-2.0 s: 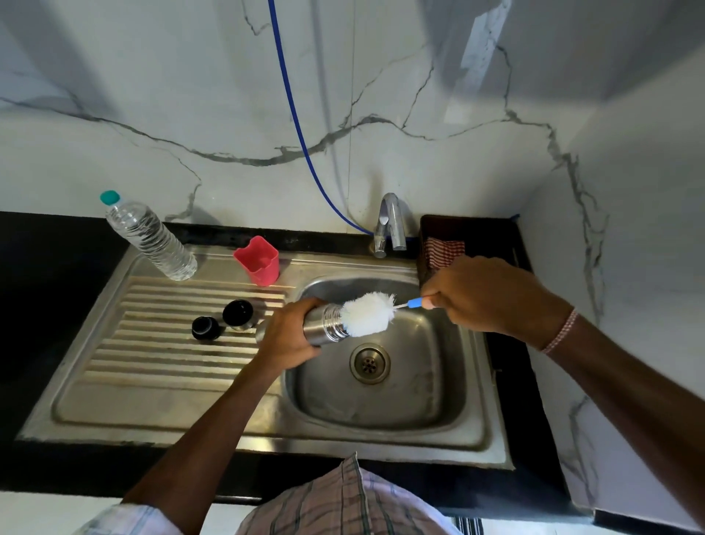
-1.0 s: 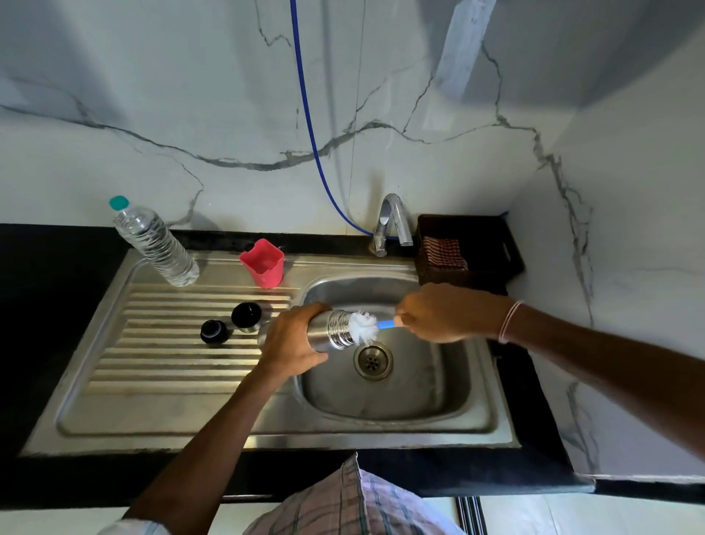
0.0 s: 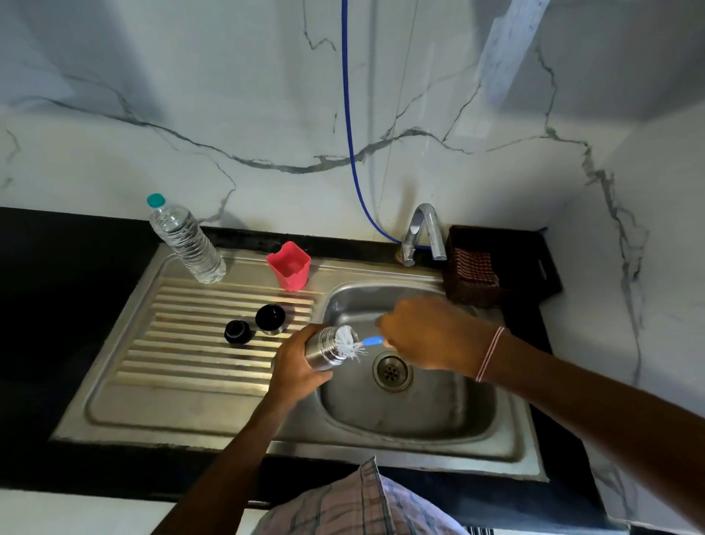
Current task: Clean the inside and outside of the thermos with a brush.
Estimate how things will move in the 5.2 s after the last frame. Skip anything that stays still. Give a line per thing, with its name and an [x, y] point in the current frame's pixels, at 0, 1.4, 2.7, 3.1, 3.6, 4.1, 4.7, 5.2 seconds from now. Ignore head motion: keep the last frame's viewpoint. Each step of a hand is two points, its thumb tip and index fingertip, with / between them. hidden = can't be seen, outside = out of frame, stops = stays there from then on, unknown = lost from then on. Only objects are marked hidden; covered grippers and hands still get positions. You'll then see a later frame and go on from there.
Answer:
blue and white bottle brush: [357, 344] [383, 333] [382, 335] [382, 335] [350, 346] [362, 330] [348, 346] [360, 342]
right hand: [395, 332]/[394, 330] [427, 310]/[420, 312] [419, 316]/[421, 316] [426, 326]/[432, 330] [377, 339]/[370, 339] [421, 321]/[412, 320] [371, 351]/[385, 362] [398, 343]/[394, 337]

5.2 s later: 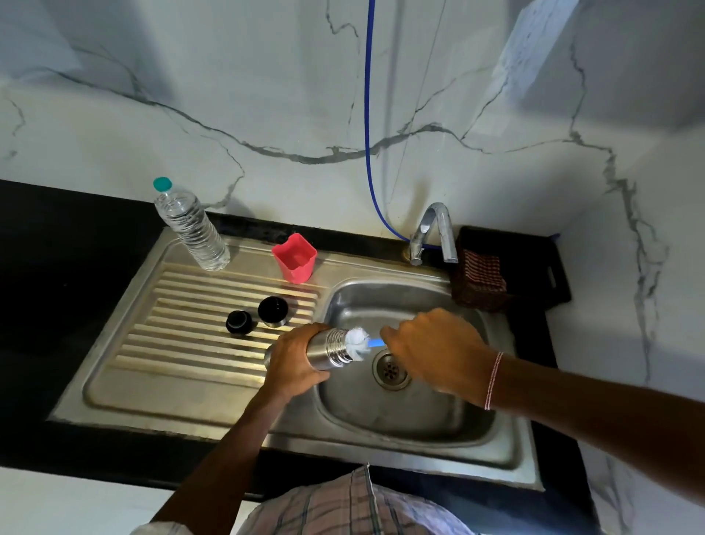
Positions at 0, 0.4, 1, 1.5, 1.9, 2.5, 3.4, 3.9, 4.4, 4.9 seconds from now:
stainless steel thermos: [314, 351] [309, 349] [293, 341] [319, 350] [315, 347] [295, 342] [293, 343] [319, 345] [306, 346] [284, 340]
blue and white bottle brush: [365, 343] [366, 337] [359, 325] [372, 350] [367, 345] [368, 332] [372, 330] [377, 362] [371, 351] [369, 332]
left hand: [329, 376]/[328, 331] [327, 371]/[322, 327] [311, 363]/[306, 319] [336, 370]/[335, 330] [327, 369]/[331, 327] [309, 366]/[310, 322] [308, 365]/[305, 321] [331, 370]/[336, 329] [323, 371]/[326, 328] [298, 367]/[297, 318]
right hand: [404, 347]/[400, 340] [433, 324]/[427, 336] [425, 321]/[430, 322] [399, 345]/[410, 367] [416, 352]/[409, 345] [456, 327]/[439, 322] [440, 329]/[442, 328] [401, 369]/[414, 388] [427, 353]/[417, 349] [436, 334]/[435, 332]

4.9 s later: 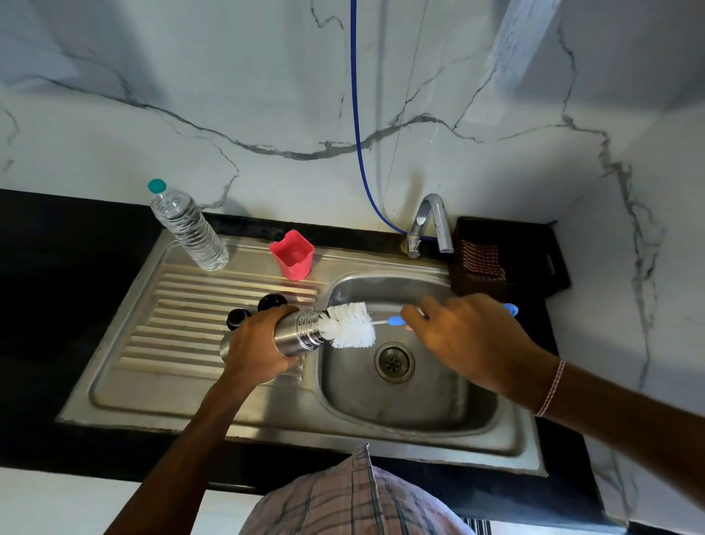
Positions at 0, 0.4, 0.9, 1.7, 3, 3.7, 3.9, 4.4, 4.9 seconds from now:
stainless steel thermos: [283, 335] [281, 334] [275, 336] [277, 333] [259, 325] [257, 333] [273, 334] [282, 336] [284, 332]
blue and white bottle brush: [366, 324] [386, 324] [381, 332] [393, 334] [391, 306] [394, 300] [378, 313] [360, 325] [366, 325]
left hand: [298, 362]/[295, 314] [297, 363]/[296, 313] [287, 366]/[288, 316] [292, 364]/[292, 315] [273, 354]/[274, 304] [281, 355]/[265, 314] [302, 348]/[278, 314] [315, 345]/[287, 314] [314, 337]/[287, 310]
right hand: [432, 323]/[431, 322] [434, 320]/[448, 338] [432, 332]/[459, 353] [431, 328]/[446, 352] [439, 302]/[422, 289] [437, 317]/[431, 313] [418, 346]/[411, 337] [392, 357]/[387, 350] [394, 358]/[387, 354]

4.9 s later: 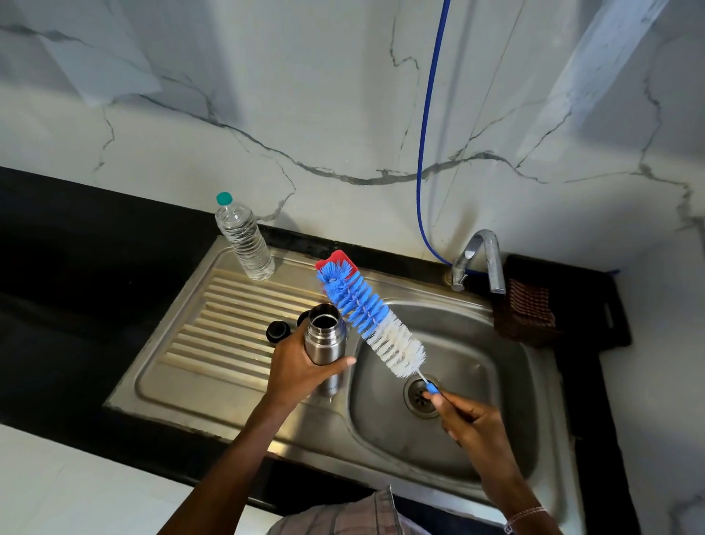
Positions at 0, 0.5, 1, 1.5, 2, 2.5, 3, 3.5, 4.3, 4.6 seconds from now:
stainless steel thermos: [325, 353] [349, 350] [339, 347] [322, 351] [321, 346] [321, 344] [324, 344] [325, 344] [359, 363] [385, 375]
blue and white bottle brush: [408, 359] [438, 363] [424, 303] [374, 247] [353, 245] [367, 237] [388, 239] [408, 278] [479, 378] [490, 387]
left hand: [353, 363]/[330, 332] [375, 352]/[347, 321] [364, 346]/[335, 321] [347, 350]/[317, 324] [344, 346]/[314, 320] [344, 342]/[314, 319] [348, 342]/[319, 320] [349, 339]/[322, 317] [383, 329]/[373, 323] [419, 346]/[409, 330]
right hand: [435, 398]/[427, 392] [460, 402]/[451, 407] [464, 343]/[457, 336] [412, 232]/[405, 232] [364, 225]/[363, 223] [402, 212]/[393, 210] [429, 219]/[421, 219] [453, 286]/[442, 280] [515, 403]/[533, 439] [515, 417]/[537, 456]

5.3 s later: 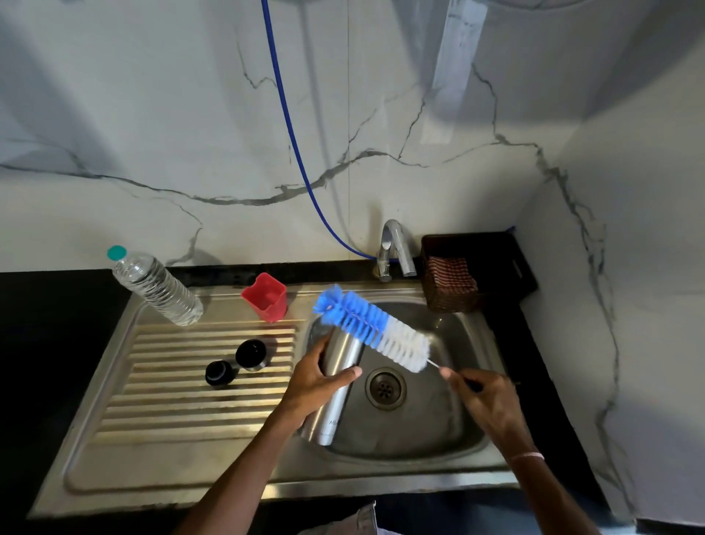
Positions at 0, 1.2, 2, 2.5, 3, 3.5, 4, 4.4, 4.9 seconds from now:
stainless steel thermos: [336, 377] [326, 363] [322, 357] [308, 354] [310, 358] [313, 366] [316, 371] [302, 368] [301, 366]
blue and white bottle brush: [416, 353] [423, 348] [424, 345] [416, 347] [413, 346] [411, 346] [403, 350] [402, 354] [400, 356]
left hand: [359, 372]/[343, 341] [349, 367]/[324, 338] [341, 368]/[314, 332] [335, 364]/[300, 337] [332, 357]/[298, 336] [334, 372]/[302, 341] [345, 388]/[302, 345] [332, 380]/[284, 350] [321, 379]/[278, 343]
right hand: [444, 372]/[467, 397] [451, 361]/[462, 385] [453, 359]/[464, 380] [445, 361]/[458, 384] [440, 358]/[449, 378] [437, 361]/[448, 381] [433, 364]/[446, 383] [431, 369]/[444, 391] [426, 369]/[437, 391]

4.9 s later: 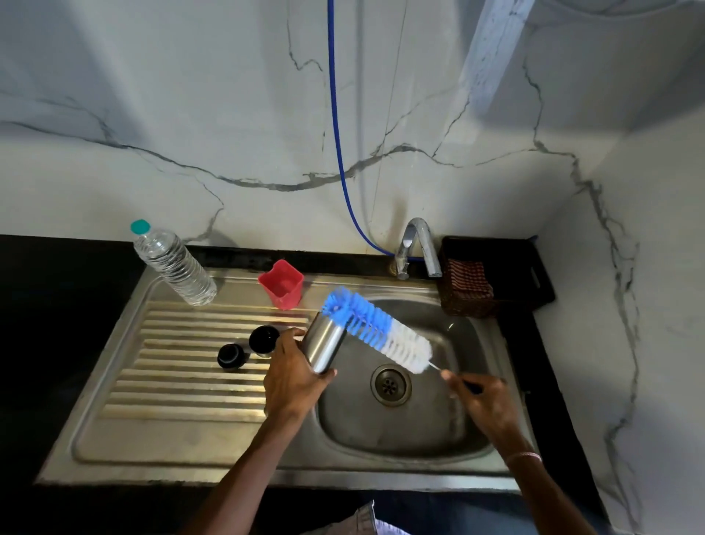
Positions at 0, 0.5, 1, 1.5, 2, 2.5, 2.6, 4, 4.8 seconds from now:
stainless steel thermos: [318, 357] [319, 359] [331, 370] [326, 376] [327, 365] [311, 360] [316, 361] [284, 362] [263, 366]
blue and white bottle brush: [420, 356] [411, 352] [414, 335] [422, 334] [426, 328] [424, 336] [410, 335] [349, 275] [283, 259]
left hand: [337, 372]/[297, 332] [333, 374]/[304, 344] [344, 369]/[337, 343] [351, 372]/[342, 361] [338, 355]/[334, 333] [339, 361]/[321, 344] [345, 361]/[325, 338] [277, 350]/[283, 345] [237, 355]/[276, 355]
right hand: [447, 372]/[453, 394] [442, 367]/[450, 390] [442, 353]/[456, 376] [453, 346]/[464, 368] [458, 342]/[469, 360] [458, 348]/[469, 363] [441, 348]/[454, 364] [386, 284]/[382, 278] [291, 233]/[291, 238]

